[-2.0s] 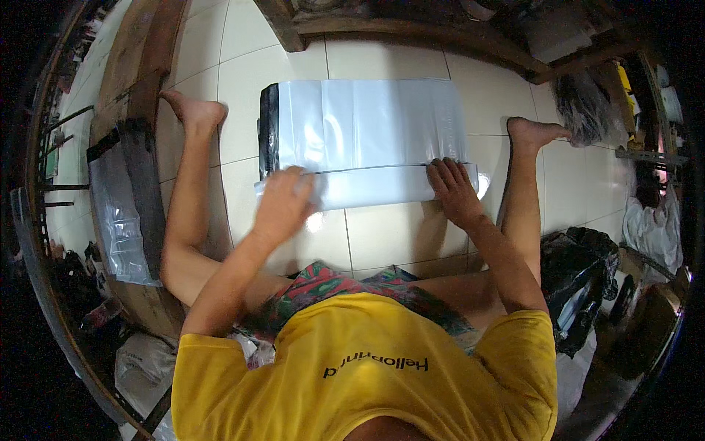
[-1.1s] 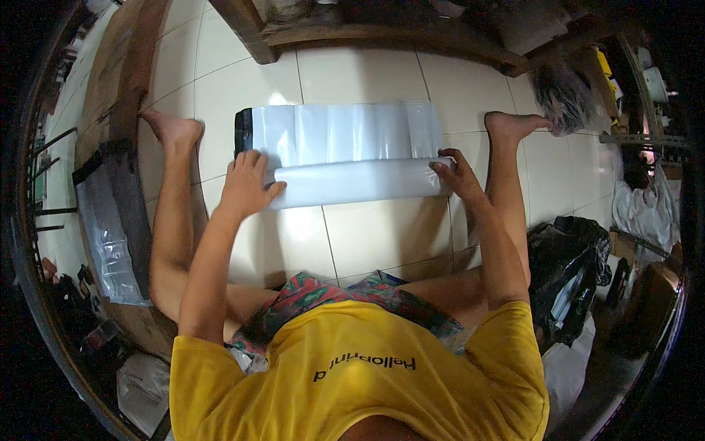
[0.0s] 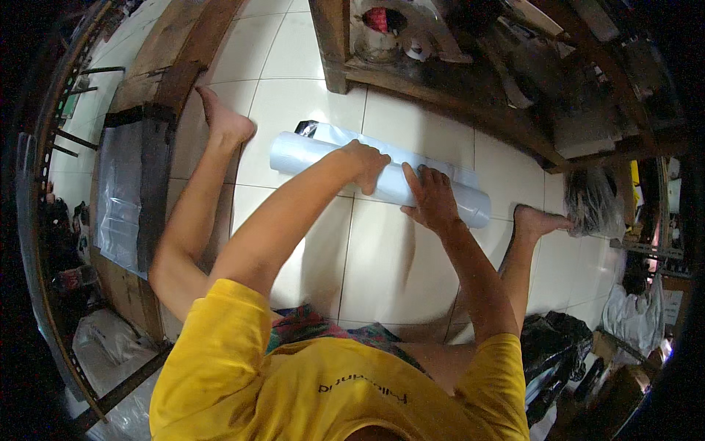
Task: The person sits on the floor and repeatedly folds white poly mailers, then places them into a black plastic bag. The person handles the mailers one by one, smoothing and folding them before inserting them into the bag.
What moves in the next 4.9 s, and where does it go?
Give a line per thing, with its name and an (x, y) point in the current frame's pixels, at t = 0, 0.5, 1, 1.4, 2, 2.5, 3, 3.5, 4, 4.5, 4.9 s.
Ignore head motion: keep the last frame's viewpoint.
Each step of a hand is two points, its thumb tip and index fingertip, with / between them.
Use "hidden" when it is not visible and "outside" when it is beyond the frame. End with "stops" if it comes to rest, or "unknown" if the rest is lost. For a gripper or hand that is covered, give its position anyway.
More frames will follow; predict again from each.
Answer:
stack of white poly mailers: (383, 176) (369, 208) (367, 210) (372, 180) (307, 252) (307, 285) (304, 260) (312, 149) (416, 184) (382, 182) (412, 164)
left hand: (363, 194)/(376, 165) (363, 198)/(364, 199) (381, 225)/(345, 192) (379, 232)/(337, 156) (268, 195)/(292, 176) (277, 239)/(306, 231) (278, 246)/(301, 223) (325, 250)/(296, 192) (343, 259)/(331, 207) (341, 255)/(334, 231) (353, 247)/(338, 202)
right hand: (407, 214)/(407, 170) (387, 230)/(380, 231) (348, 268)/(391, 216) (362, 287)/(398, 224) (354, 362)/(371, 351) (355, 383)/(349, 377) (372, 383)/(384, 359) (339, 273)/(380, 204) (335, 257)/(346, 212) (350, 286)/(379, 208) (374, 329)/(439, 186)

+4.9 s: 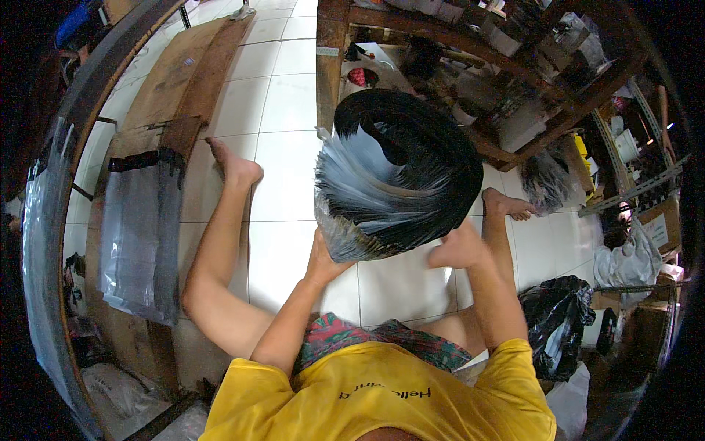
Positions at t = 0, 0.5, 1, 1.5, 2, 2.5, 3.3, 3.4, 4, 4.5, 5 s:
stack of white poly mailers: (391, 182) (399, 215) (390, 214) (382, 205) (389, 193) (385, 180) (382, 166) (385, 179) (381, 167) (396, 188) (397, 180)
left hand: (358, 258)/(339, 223) (361, 254)/(325, 223) (357, 251)/(321, 223) (359, 251)/(315, 222) (364, 244)/(317, 214) (364, 248)/(319, 223) (362, 245)/(318, 211) (366, 247)/(323, 216) (361, 246)/(315, 209) (362, 247)/(328, 210) (366, 248)/(332, 209)
right hand: (410, 256)/(421, 166) (308, 153)/(322, 85) (279, 164)/(299, 93) (281, 141)/(296, 69) (282, 110)/(298, 59) (325, 97)/(336, 49) (338, 92)/(340, 41) (339, 111)/(344, 50) (314, 71)/(327, 37) (281, 91)/(308, 50) (351, 68)/(362, 37)

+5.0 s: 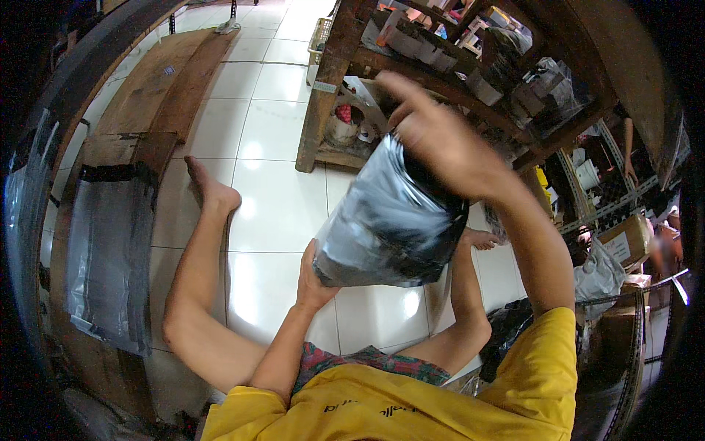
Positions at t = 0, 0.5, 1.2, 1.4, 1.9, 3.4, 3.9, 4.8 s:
stack of white poly mailers: (388, 220) (381, 221) (376, 231) (378, 229) (386, 219) (384, 213) (386, 216) (384, 221)
right hand: (388, 127)/(385, 89) (321, 130)/(331, 88) (347, 167)/(352, 94) (318, 121)/(328, 67) (383, 157)/(380, 83) (390, 132)/(383, 68) (322, 101)/(333, 66) (328, 139)/(323, 99)

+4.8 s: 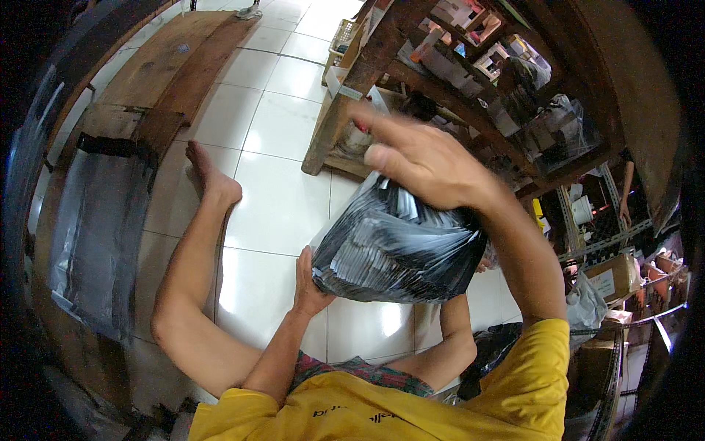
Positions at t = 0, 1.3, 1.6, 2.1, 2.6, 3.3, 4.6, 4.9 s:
stack of white poly mailers: (397, 240) (400, 230) (407, 230) (407, 225) (407, 234) (405, 224) (405, 233) (403, 223)
right hand: (370, 156)/(363, 110) (455, 204)/(428, 161) (425, 187)/(419, 145) (445, 182)/(422, 145) (443, 194)/(402, 182) (444, 173)/(445, 139) (448, 205)/(414, 178) (437, 186)/(429, 156)

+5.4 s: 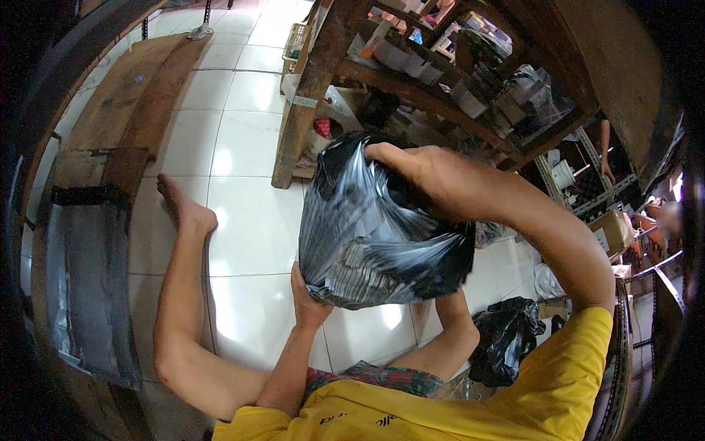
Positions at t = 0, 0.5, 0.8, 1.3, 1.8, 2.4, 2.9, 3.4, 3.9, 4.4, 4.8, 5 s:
right hand: (413, 196)/(378, 164) (428, 182)/(414, 151) (418, 198)/(387, 155) (428, 203)/(408, 152) (408, 193)/(379, 158) (413, 170)/(403, 140) (415, 173)/(411, 151) (423, 213)/(397, 185) (394, 181)/(380, 160) (417, 207)/(410, 172) (417, 172)/(407, 144) (417, 171)/(409, 151)

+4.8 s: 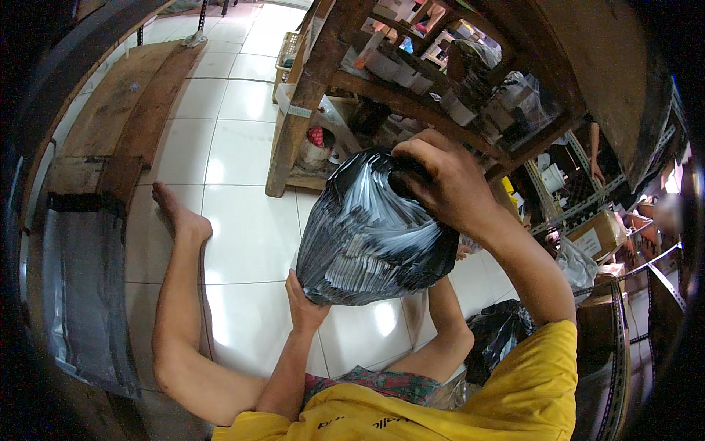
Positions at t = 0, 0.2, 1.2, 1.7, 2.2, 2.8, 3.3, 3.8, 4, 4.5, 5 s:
right hand: (409, 180)/(400, 153) (409, 179)/(401, 159) (395, 192)/(359, 157) (422, 207)/(407, 164) (392, 186)/(355, 163) (407, 197)/(391, 162) (388, 168)/(384, 138) (399, 177)/(392, 162) (402, 179)/(397, 171) (408, 197)/(377, 167) (405, 211)/(377, 183)

